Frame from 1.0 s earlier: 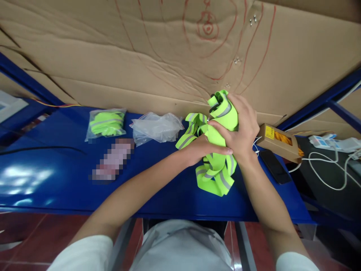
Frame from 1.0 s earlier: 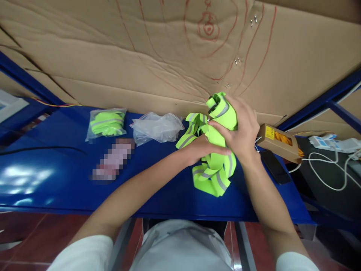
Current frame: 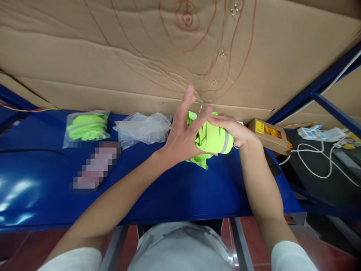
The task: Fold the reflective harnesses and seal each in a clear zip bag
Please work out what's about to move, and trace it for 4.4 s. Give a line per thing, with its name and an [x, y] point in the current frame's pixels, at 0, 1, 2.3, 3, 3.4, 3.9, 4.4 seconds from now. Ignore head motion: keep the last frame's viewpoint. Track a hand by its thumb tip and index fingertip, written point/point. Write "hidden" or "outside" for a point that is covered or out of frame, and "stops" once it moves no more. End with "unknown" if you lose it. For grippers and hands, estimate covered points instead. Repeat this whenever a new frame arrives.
neon yellow reflective harness: [211, 139] [191, 123] [166, 97] [163, 98] [168, 101] [170, 106] [172, 104]
left hand: [217, 151]/[216, 107] [203, 127]/[200, 109] [169, 92]/[160, 77] [164, 88]/[153, 81] [169, 91]/[162, 89] [167, 93]/[163, 93] [172, 94]/[164, 91]
right hand: [205, 117]/[199, 122] [213, 102]/[191, 110] [195, 121]/[197, 119] [195, 119]/[199, 102] [200, 124]/[189, 117] [169, 138]/[172, 127] [181, 124]/[185, 129]

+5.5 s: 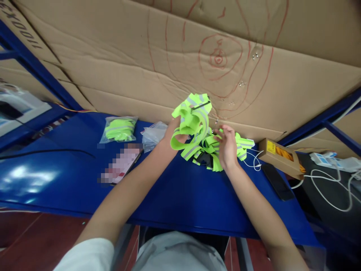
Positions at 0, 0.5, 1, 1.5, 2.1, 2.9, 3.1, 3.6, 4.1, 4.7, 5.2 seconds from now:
neon yellow reflective harness: hidden [204, 143] [198, 118] [206, 121] [211, 128] [217, 128] [219, 130] [226, 154] [228, 156] [230, 161] [223, 167]
clear zip bag: hidden hidden hidden hidden hidden hidden hidden hidden [174, 137] [196, 167] [198, 175]
right hand: [224, 129]/[221, 128] [201, 150]/[210, 119] [199, 150]/[197, 137] [222, 131]/[209, 129] [219, 128]/[218, 125] [225, 128]/[216, 120] [225, 128]/[218, 121] [233, 148]/[233, 143] [234, 154]/[233, 148] [235, 157]/[234, 150] [223, 162]/[224, 158]

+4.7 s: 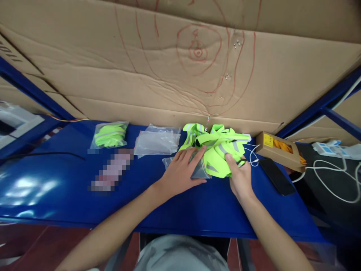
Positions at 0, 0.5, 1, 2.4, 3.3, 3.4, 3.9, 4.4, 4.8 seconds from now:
neon yellow reflective harness: [222, 159] [215, 167] [209, 167] [211, 199] [207, 188] [206, 190] [204, 184] [204, 183] [204, 181]
clear zip bag: [187, 168] [189, 176] [186, 176] [187, 180] [183, 182] [182, 183] [185, 179] [183, 180] [181, 178]
left hand: [206, 183]/[207, 147] [214, 193]/[206, 154] [214, 190]/[200, 152] [199, 201]/[211, 174] [198, 205]/[208, 163] [198, 207]/[206, 160] [201, 194]/[207, 164] [201, 191]/[207, 160] [199, 188]/[206, 158]
right hand: [226, 155]/[227, 147] [214, 161]/[216, 156] [212, 163]/[212, 153] [207, 189]/[206, 185] [201, 183]/[208, 167] [202, 184]/[208, 168] [204, 179]/[204, 170] [201, 180]/[203, 175] [206, 174]/[200, 170]

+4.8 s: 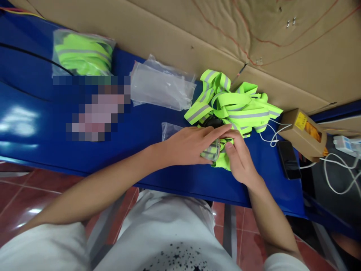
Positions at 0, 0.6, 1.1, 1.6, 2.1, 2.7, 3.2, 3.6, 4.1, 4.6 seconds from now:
neon yellow reflective harness: [221, 154] [218, 154] [218, 149] [219, 145] [226, 145] [223, 148] [216, 156] [218, 172] [213, 162] [217, 155]
clear zip bag: [191, 143] [186, 143] [188, 142] [189, 140] [193, 144] [188, 145] [193, 154] [194, 182] [200, 178] [205, 167]
left hand: [209, 157]/[230, 126] [210, 155]/[226, 123] [206, 154]/[223, 133] [211, 146]/[226, 127] [219, 159]/[232, 120] [214, 156]/[237, 124] [215, 175]/[207, 156] [224, 197]/[213, 188] [231, 143]/[222, 159] [228, 153]/[229, 151]
right hand: [226, 146]/[219, 140] [215, 153]/[208, 147] [213, 147]/[226, 134] [225, 147]/[227, 123] [220, 156]/[226, 134] [215, 149]/[215, 141] [215, 162]/[209, 155] [223, 188]/[222, 145] [218, 163]/[219, 139] [222, 151]/[227, 134]

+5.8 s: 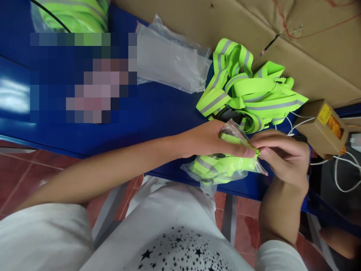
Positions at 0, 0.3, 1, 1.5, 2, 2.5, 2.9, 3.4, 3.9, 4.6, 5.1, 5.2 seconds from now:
neon yellow reflective harness: [221, 162] [207, 174] [205, 163] [226, 164] [214, 158] [204, 160] [204, 157] [205, 156] [204, 159] [202, 167] stops
clear zip bag: [221, 160] [207, 170] [206, 158] [228, 158] [215, 152] [206, 154] [207, 151] [207, 150] [207, 153] [204, 160] stops
left hand: [259, 158]/[251, 153] [250, 156]/[241, 154] [244, 139]/[229, 136] [245, 155]/[240, 134] [236, 138]/[236, 132] [233, 144]/[231, 141] [235, 135]/[227, 134] [236, 134]/[228, 132] [235, 138]/[228, 136] [234, 151]/[229, 150] [232, 140]/[231, 144] [232, 142]/[230, 148]
right hand: [260, 152]/[255, 143] [227, 175]/[220, 164] [229, 162]/[218, 151] [261, 143]/[253, 145] [232, 137]/[234, 135] [230, 144]/[230, 146] [236, 140]/[237, 148] [235, 139]/[238, 143] [234, 140]/[239, 150] [230, 150]/[243, 161] [234, 148]/[246, 162] [230, 154]/[240, 162]

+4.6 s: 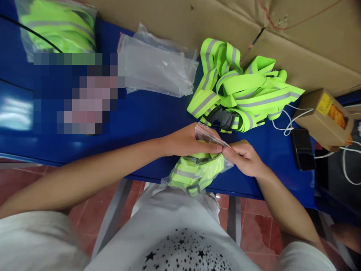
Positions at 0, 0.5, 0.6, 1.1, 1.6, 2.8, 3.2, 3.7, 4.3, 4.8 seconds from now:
left hand: [226, 152]/[222, 152] [224, 141]/[225, 144] [224, 143]/[224, 149] [226, 134]/[221, 141] [223, 134]/[221, 142] [222, 125]/[206, 143] [224, 135]/[203, 145] [223, 139]/[218, 142] [220, 139]/[216, 142] [219, 143]/[217, 143]
right hand: [223, 152]/[239, 162] [227, 149]/[242, 162] [224, 155]/[236, 162] [225, 149]/[238, 160] [223, 150]/[235, 157] [225, 148]/[229, 151] [221, 146]/[221, 147] [221, 145]/[225, 148] [219, 146]/[221, 147] [219, 146]/[220, 148]

